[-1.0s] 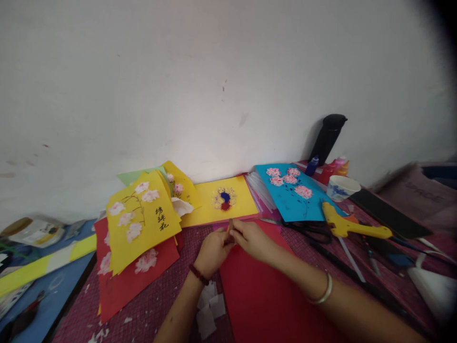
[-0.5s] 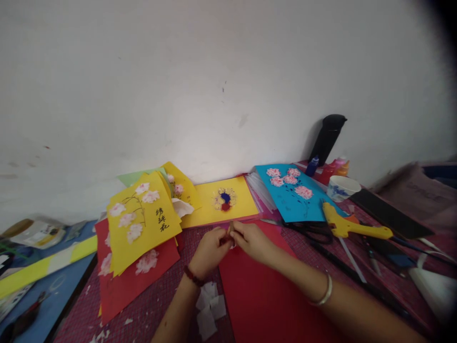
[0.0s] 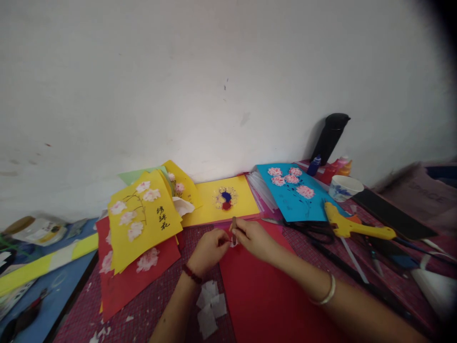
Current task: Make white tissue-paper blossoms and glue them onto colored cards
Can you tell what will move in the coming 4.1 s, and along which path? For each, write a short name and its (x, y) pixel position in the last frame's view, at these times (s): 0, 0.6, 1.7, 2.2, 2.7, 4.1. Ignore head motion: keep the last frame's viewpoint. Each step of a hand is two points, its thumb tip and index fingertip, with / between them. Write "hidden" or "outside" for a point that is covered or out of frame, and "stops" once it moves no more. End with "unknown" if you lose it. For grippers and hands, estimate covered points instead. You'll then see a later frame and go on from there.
wooden craft stick: (233, 227) (236, 225) (234, 229) (236, 225) (244, 219) (281, 316)
left hand: (226, 243)/(231, 245) (228, 243)/(231, 247) (231, 245)/(233, 249) (229, 246)/(231, 251) (201, 245)/(211, 240) (249, 302)/(250, 295)
right hand: (236, 232)/(235, 238) (237, 229)/(236, 234) (236, 233)/(235, 239) (237, 229)/(237, 235) (240, 225)/(241, 229) (288, 324)/(283, 336)

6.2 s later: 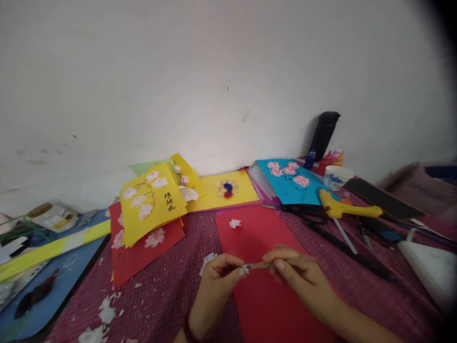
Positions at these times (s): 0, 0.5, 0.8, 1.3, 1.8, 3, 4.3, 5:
wooden craft stick: (268, 265) (262, 250) (234, 209) (227, 211) (228, 209) (231, 208) (236, 197) (245, 218)
white tissue piece: (245, 271) (245, 252) (241, 246) (236, 237) (233, 230) hidden (234, 224) hidden
left hand: (247, 271)/(243, 269) (242, 254)/(246, 260) (234, 225)/(237, 228) (230, 226)/(236, 228) (230, 222)/(233, 227) (227, 228)/(230, 232) (221, 221)/(224, 220) (212, 278)/(215, 277)
right hand: (274, 260)/(266, 270) (262, 248)/(260, 251) (234, 214)/(235, 219) (227, 214)/(229, 217) (228, 213)/(229, 217) (230, 210)/(231, 216) (234, 202)/(234, 207) (242, 216)/(241, 222)

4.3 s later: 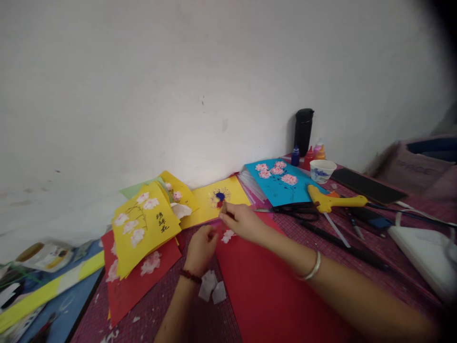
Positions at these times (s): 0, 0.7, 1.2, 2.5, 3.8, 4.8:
wooden craft stick: (224, 210) (230, 232) (246, 261) (245, 246) (225, 223) (228, 219)
white tissue piece: hidden (209, 283) (220, 263) (225, 269) (226, 240) hidden
left hand: (215, 235)/(218, 233) (210, 299)/(213, 297) (220, 271)/(219, 265) (227, 265)/(227, 268) (218, 239)/(223, 235) (201, 270)/(205, 271)
right hand: (222, 215)/(223, 220) (226, 231)/(228, 237) (252, 257)/(253, 263) (241, 242)/(240, 249) (225, 228)/(225, 233) (225, 216)/(228, 220)

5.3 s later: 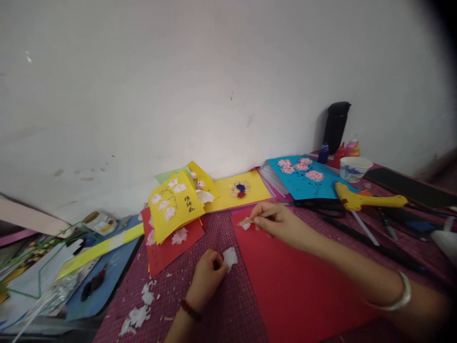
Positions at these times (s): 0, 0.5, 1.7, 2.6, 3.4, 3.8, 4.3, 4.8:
wooden craft stick: (258, 216) (274, 234) (271, 234) (256, 199) (268, 200) (267, 199) (262, 200) (258, 201)
white tissue piece: (230, 256) (249, 239) (246, 242) hidden (258, 213) (259, 214) (256, 216) (252, 218)
left hand: (224, 265)/(220, 269) (253, 242)/(252, 241) (248, 244)/(244, 246) (254, 221)/(257, 221) (250, 220)/(252, 217) (249, 218)/(250, 221) (245, 220)/(245, 222) (245, 221)/(246, 222)
right hand: (254, 220)/(254, 224) (274, 236)/(265, 238) (272, 234)/(270, 240) (255, 206)/(257, 212) (267, 193)/(267, 199) (266, 196)/(267, 200) (260, 200)/(259, 205) (256, 202)/(256, 208)

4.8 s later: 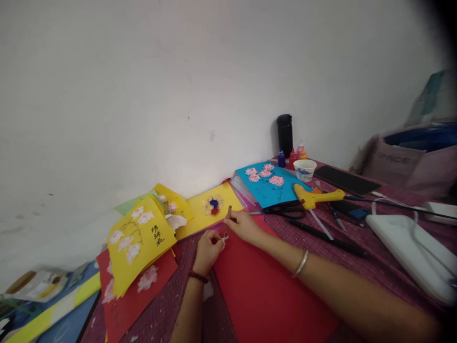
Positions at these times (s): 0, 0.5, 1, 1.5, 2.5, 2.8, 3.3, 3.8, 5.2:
wooden craft stick: (228, 218) (225, 222) (220, 229) (222, 219) (237, 263) (242, 260) (240, 261) (249, 265) (235, 218)
white tissue piece: hidden hidden hidden (205, 289) (207, 264) (217, 269) (218, 277) (234, 284) (228, 232)
left hand: (219, 242)/(220, 244) (220, 235)/(225, 234) (219, 237)/(224, 237) (210, 239)/(213, 243) (211, 272)/(211, 264) (224, 276)/(224, 265) (213, 272)/(218, 270) (237, 287)/(239, 288) (221, 237)/(219, 241)
right hand: (226, 220)/(227, 226) (225, 226)/(225, 231) (221, 231)/(221, 234) (222, 223)/(223, 227) (238, 263)/(232, 267) (240, 261)/(235, 266) (241, 261)/(235, 265) (243, 267)/(241, 272) (234, 216)/(234, 220)

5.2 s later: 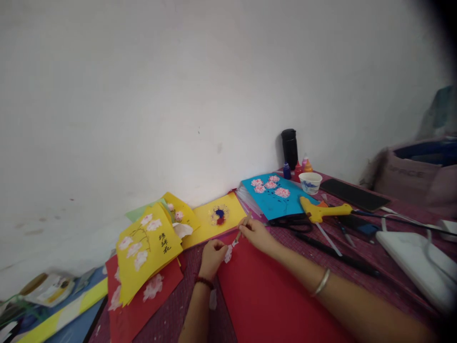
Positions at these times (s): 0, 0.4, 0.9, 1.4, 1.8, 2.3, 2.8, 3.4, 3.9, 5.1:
wooden craft stick: (241, 230) (240, 229) (236, 232) (239, 229) (242, 220) (245, 240) (240, 278) (242, 279) (242, 280) (250, 274)
white tissue piece: (213, 299) (213, 299) (213, 299) (213, 299) (213, 299) (210, 294) (216, 283) (219, 280) (219, 286) (238, 308)
left hand: (227, 248)/(225, 253) (221, 254)/(221, 256) (222, 251)/(222, 254) (222, 244)/(221, 248) (209, 265)/(211, 262) (209, 292)/(205, 295) (220, 286)/(220, 283) (210, 278)/(220, 286) (218, 286)/(214, 282) (239, 302)/(238, 307)
right hand: (240, 228)/(240, 232) (237, 232)/(237, 237) (234, 237)/(232, 242) (236, 234)/(235, 240) (239, 221)/(237, 224) (240, 243)/(238, 247) (240, 282)/(231, 283) (241, 281)/(232, 284) (240, 283)/(232, 286) (245, 282)/(246, 279)

